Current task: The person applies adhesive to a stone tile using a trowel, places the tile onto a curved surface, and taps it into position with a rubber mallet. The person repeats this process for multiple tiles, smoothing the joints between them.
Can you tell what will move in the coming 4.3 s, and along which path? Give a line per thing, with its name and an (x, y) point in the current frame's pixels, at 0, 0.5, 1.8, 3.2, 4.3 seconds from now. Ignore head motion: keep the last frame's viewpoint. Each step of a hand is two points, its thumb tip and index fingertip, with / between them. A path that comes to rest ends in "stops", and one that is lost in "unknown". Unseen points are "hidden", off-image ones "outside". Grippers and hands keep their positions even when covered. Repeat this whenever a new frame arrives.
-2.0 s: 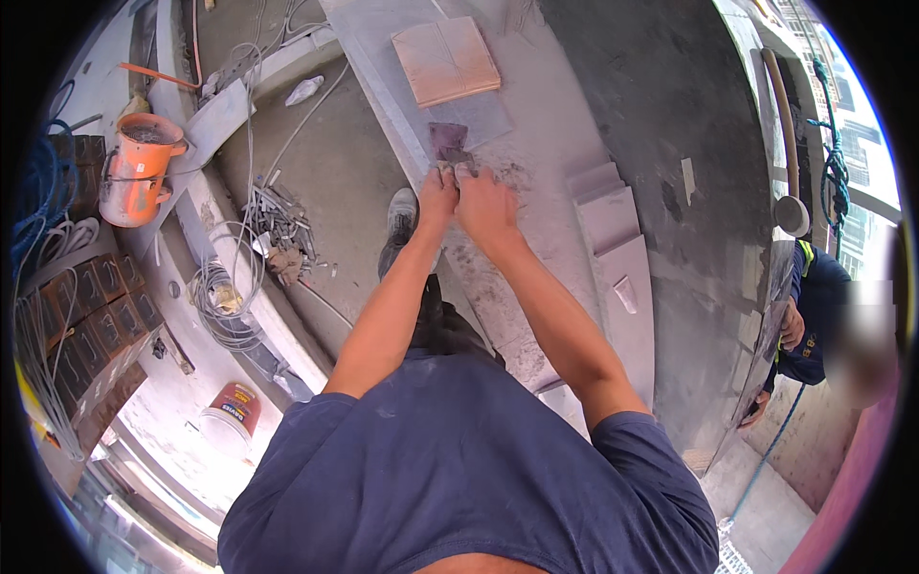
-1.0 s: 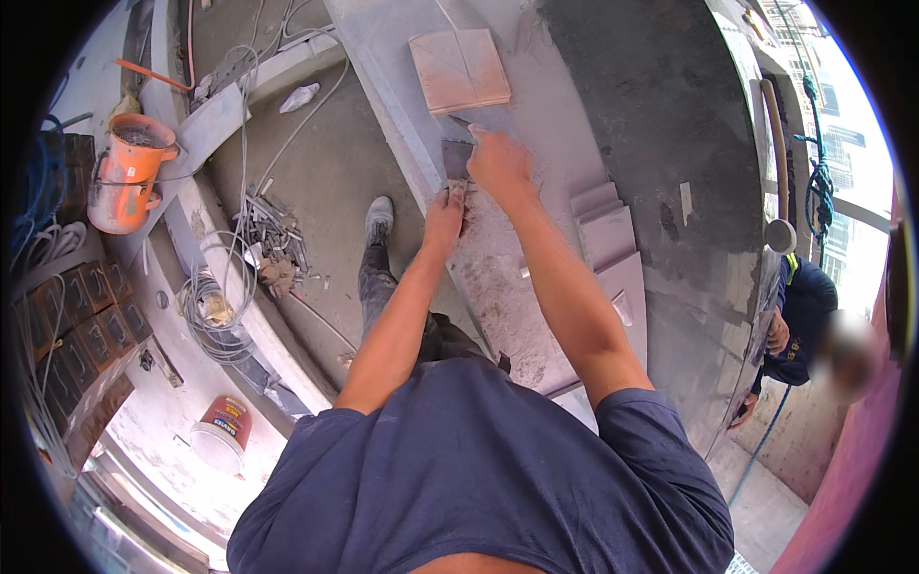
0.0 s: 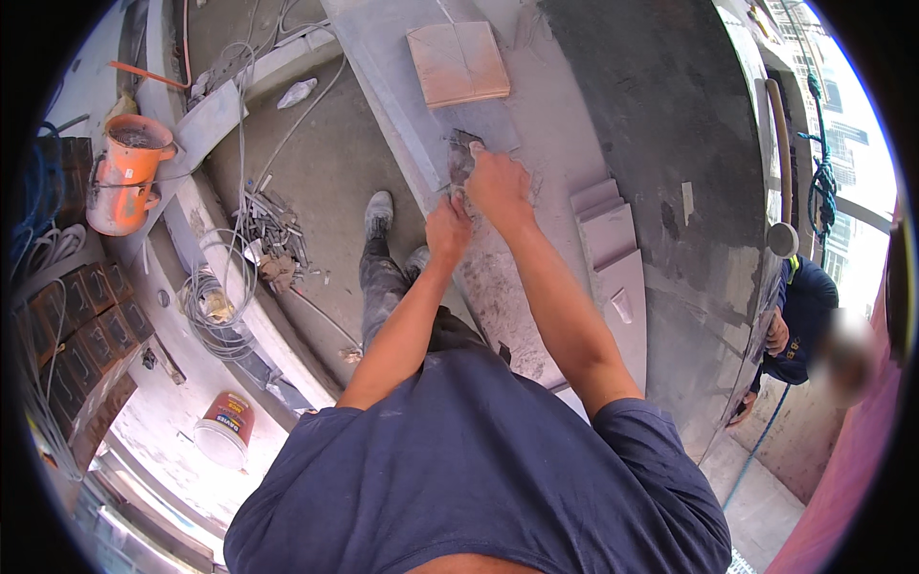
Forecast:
gray-bladed putty knife: (459, 175) (456, 183) (449, 172) (460, 166) (425, 178)
purple-bladed putty knife: (471, 145) (470, 174) (469, 182) (491, 143) (530, 214)
left hand: (458, 193)/(451, 205) (453, 193)/(449, 202) (450, 185)/(449, 202) (450, 170)/(456, 199) (438, 198)/(428, 200)
right hand: (476, 184)/(477, 155) (480, 210)/(483, 176) (479, 205)/(474, 183) (495, 156)/(496, 145) (514, 207)/(500, 202)

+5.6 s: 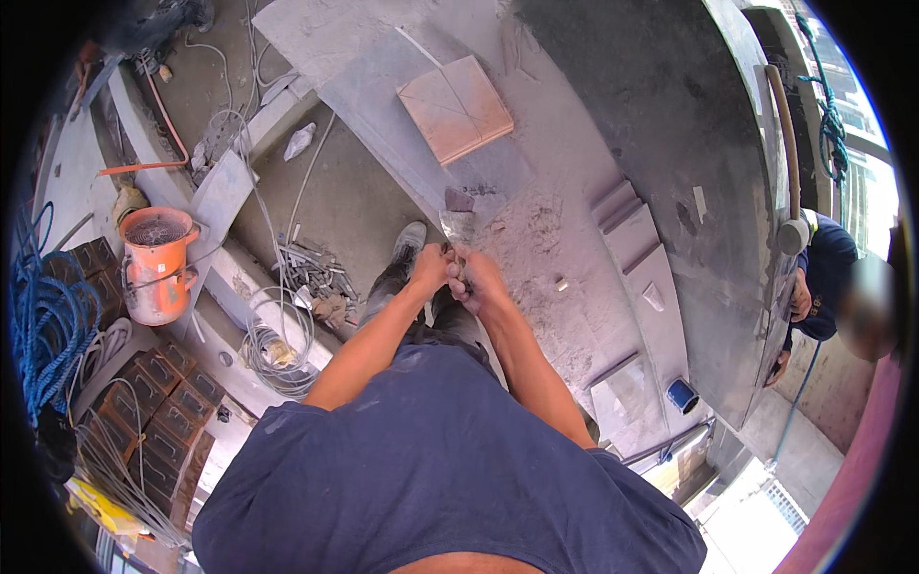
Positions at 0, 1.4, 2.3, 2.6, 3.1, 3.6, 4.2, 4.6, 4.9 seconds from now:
gray-bladed putty knife: (455, 215) (455, 207) (381, 110) stops
purple-bladed putty knife: (458, 241) (518, 188) (483, 172) stops
left hand: (452, 251)/(449, 262) (450, 219)/(454, 237) (402, 151)/(374, 127) (387, 175)/(374, 148) (658, 258)/(678, 254) (779, 285)/(792, 274) (758, 305)/(793, 271) (768, 299)/(792, 266) (794, 304)/(799, 298)
right hand: (459, 241)/(452, 252) (500, 216)/(520, 195) (478, 240)/(498, 208) (526, 305)/(538, 286) (722, 382)/(723, 372) (796, 291)/(794, 281) (790, 285)/(783, 282) (792, 299)/(794, 287) (780, 367)/(782, 360)

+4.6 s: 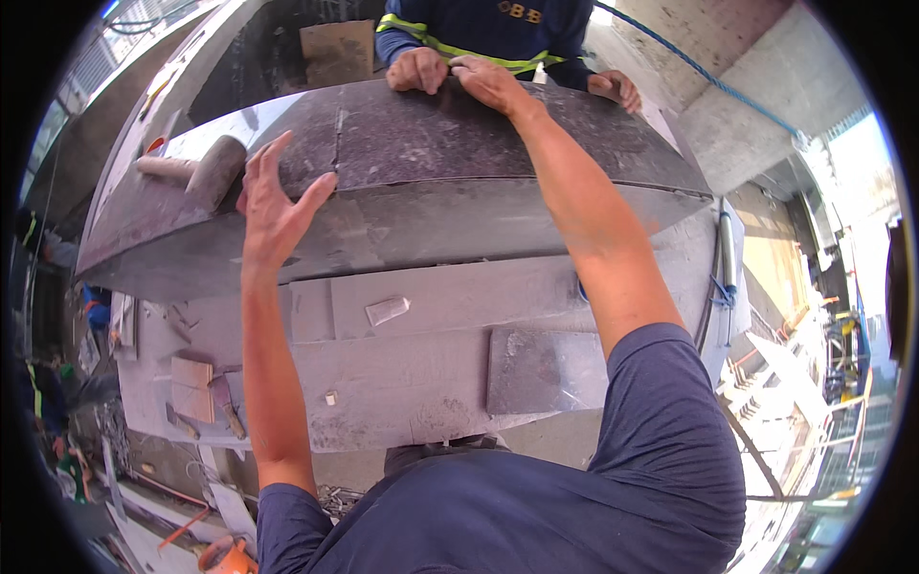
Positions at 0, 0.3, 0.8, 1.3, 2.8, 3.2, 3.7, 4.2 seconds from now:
dark curved stone tile: (503, 141) (503, 141) (528, 140) (530, 143) (501, 133) (494, 138) (482, 141) (488, 132)
left hand: (330, 182)/(286, 135) (356, 114)/(360, 96) (457, 66)/(444, 60) (473, 76)/(447, 78) (487, 83)/(469, 84) (486, 82)/(467, 80) (467, 91)/(459, 89) (410, 87)/(428, 87)
right hand: (453, 72)/(450, 62) (562, 109)/(556, 101) (653, 145)/(654, 142) (660, 153)/(661, 152) (669, 153)/(669, 154) (668, 152)/(668, 151) (573, 68)/(558, 55) (485, 82)/(493, 86)

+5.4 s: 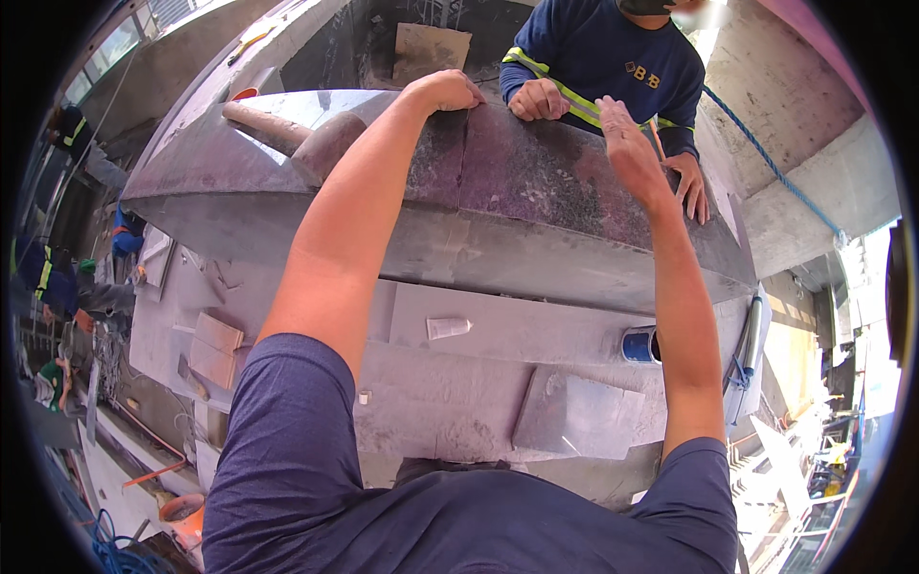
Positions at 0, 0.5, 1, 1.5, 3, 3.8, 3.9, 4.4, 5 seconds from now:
left hand: (474, 105)/(481, 102) (478, 106)/(487, 103) (471, 104)/(478, 102) (555, 114)/(527, 108) (603, 141)/(581, 127) (621, 151)/(600, 141) (619, 149)/(599, 142) (615, 146)/(596, 136) (605, 141)/(588, 128)
right hand: (607, 115)/(602, 100) (538, 158)/(543, 131) (539, 157)/(543, 128) (524, 193)/(523, 171) (678, 212)/(682, 188) (684, 233)/(676, 205) (683, 228)/(674, 202) (688, 229)/(681, 210) (692, 233)/(690, 234)

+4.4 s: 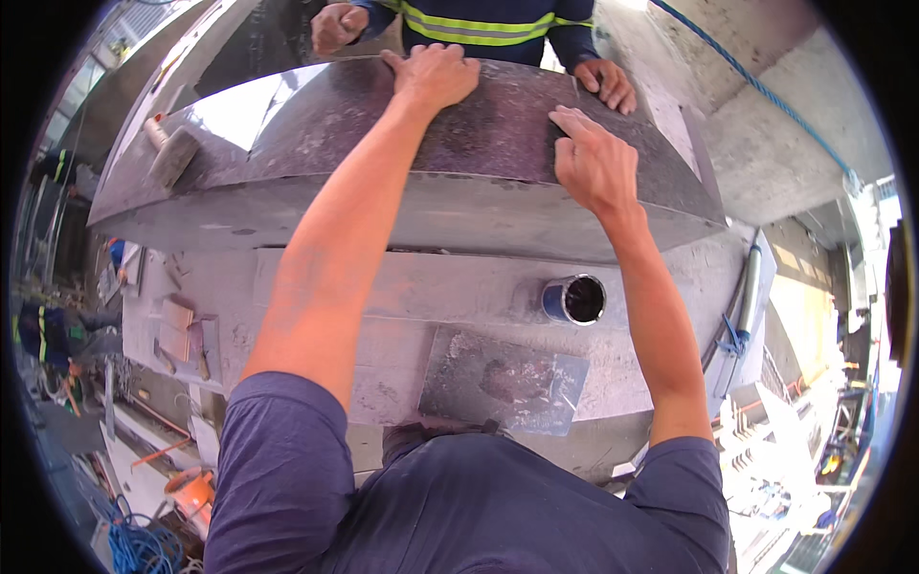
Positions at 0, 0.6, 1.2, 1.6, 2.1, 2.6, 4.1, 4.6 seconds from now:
left hand: (465, 61)/(451, 58) (451, 59)/(441, 52) (450, 59)/(438, 50) (448, 58)/(436, 51) (456, 59)/(448, 51) (464, 63)/(444, 48) (508, 117)/(480, 72) (504, 112)/(477, 70)
right hand: (569, 138)/(559, 116) (568, 140)/(572, 144) (565, 140)/(570, 146) (557, 139)/(564, 140) (566, 155)/(574, 145) (566, 153)/(570, 137) (620, 75)/(636, 111) (563, 97)/(562, 127)

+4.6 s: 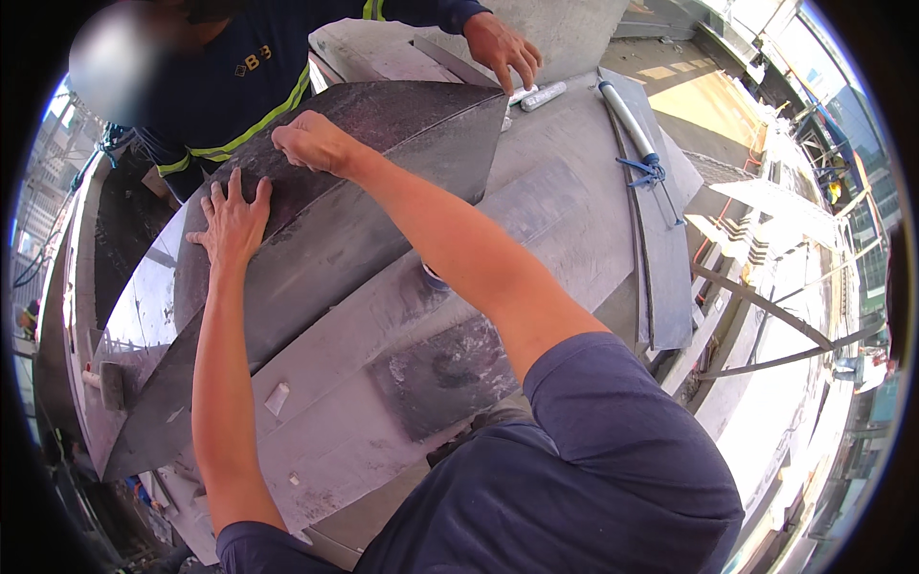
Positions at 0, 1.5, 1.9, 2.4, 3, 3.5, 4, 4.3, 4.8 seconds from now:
left hand: (265, 184)/(233, 171) (260, 183)/(240, 169) (197, 209)/(173, 211) (164, 237)/(152, 245) (130, 293)/(137, 268) (146, 265)/(145, 256) (147, 261)/(151, 252) (148, 261)/(151, 251) (153, 248)/(153, 239)
right hand: (277, 141)/(296, 159) (307, 123)/(324, 128) (303, 133)/(317, 140) (302, 138)/(316, 143) (300, 147)/(314, 152) (101, 179)/(123, 176) (109, 233)/(122, 237) (122, 258)/(133, 260) (102, 276)/(114, 285)

